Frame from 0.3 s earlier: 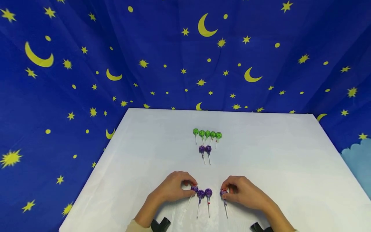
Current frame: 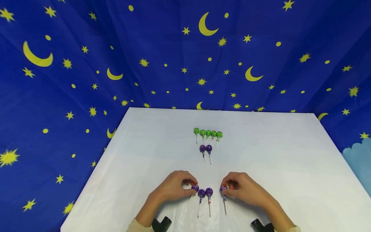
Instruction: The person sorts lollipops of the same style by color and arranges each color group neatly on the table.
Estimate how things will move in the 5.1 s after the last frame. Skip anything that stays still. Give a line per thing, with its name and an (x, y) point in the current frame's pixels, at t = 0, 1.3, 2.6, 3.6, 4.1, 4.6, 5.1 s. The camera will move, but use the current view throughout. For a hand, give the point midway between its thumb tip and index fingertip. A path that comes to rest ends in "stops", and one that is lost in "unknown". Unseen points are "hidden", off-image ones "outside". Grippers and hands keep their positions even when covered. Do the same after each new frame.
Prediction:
purple lollipop: (223, 190) (221, 161) (215, 151) stops
right hand: (221, 190) (218, 160) (214, 149) (214, 149) (213, 149) (215, 145) (214, 150)

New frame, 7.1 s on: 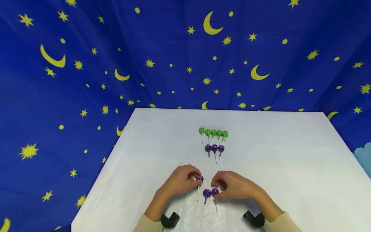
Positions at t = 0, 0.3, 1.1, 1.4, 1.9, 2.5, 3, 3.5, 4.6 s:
purple lollipop: (199, 180) (199, 178) (200, 171) (199, 162) (201, 156) (200, 149) stops
left hand: (200, 179) (200, 178) (200, 170) (199, 162) (201, 154) (199, 147) (200, 147) (199, 147) (194, 148)

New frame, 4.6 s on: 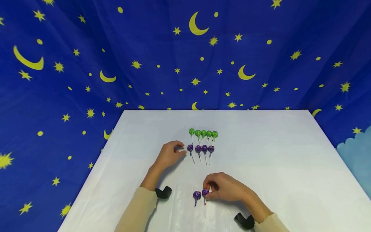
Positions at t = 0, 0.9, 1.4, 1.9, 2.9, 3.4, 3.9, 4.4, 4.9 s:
purple lollipop: (205, 194) (205, 194) (205, 194) (205, 194) (204, 194) (204, 193) (205, 190) (211, 179) (215, 170)
left hand: (184, 149) (187, 163) (190, 174) (194, 189) (197, 195) stops
right hand: (204, 195) (204, 194) (204, 193) (204, 193) (203, 193) (203, 194) (204, 190) (210, 178) (214, 169)

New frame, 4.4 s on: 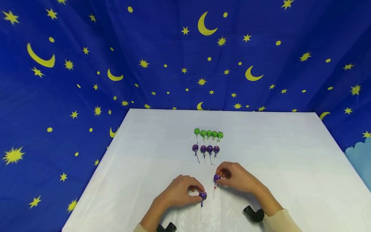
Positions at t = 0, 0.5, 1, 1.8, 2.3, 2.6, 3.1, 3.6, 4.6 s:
purple lollipop: (216, 180) (220, 170) (222, 159) (222, 152) stops
purple lollipop: (203, 197) (203, 197) (203, 197) (202, 196) (202, 193) (202, 193) (202, 193) (201, 189) (196, 174)
left hand: (202, 196) (202, 196) (202, 196) (202, 195) (201, 192) (201, 192) (201, 192) (200, 189) (194, 172)
right hand: (216, 179) (220, 170) (222, 159) (222, 150) stops

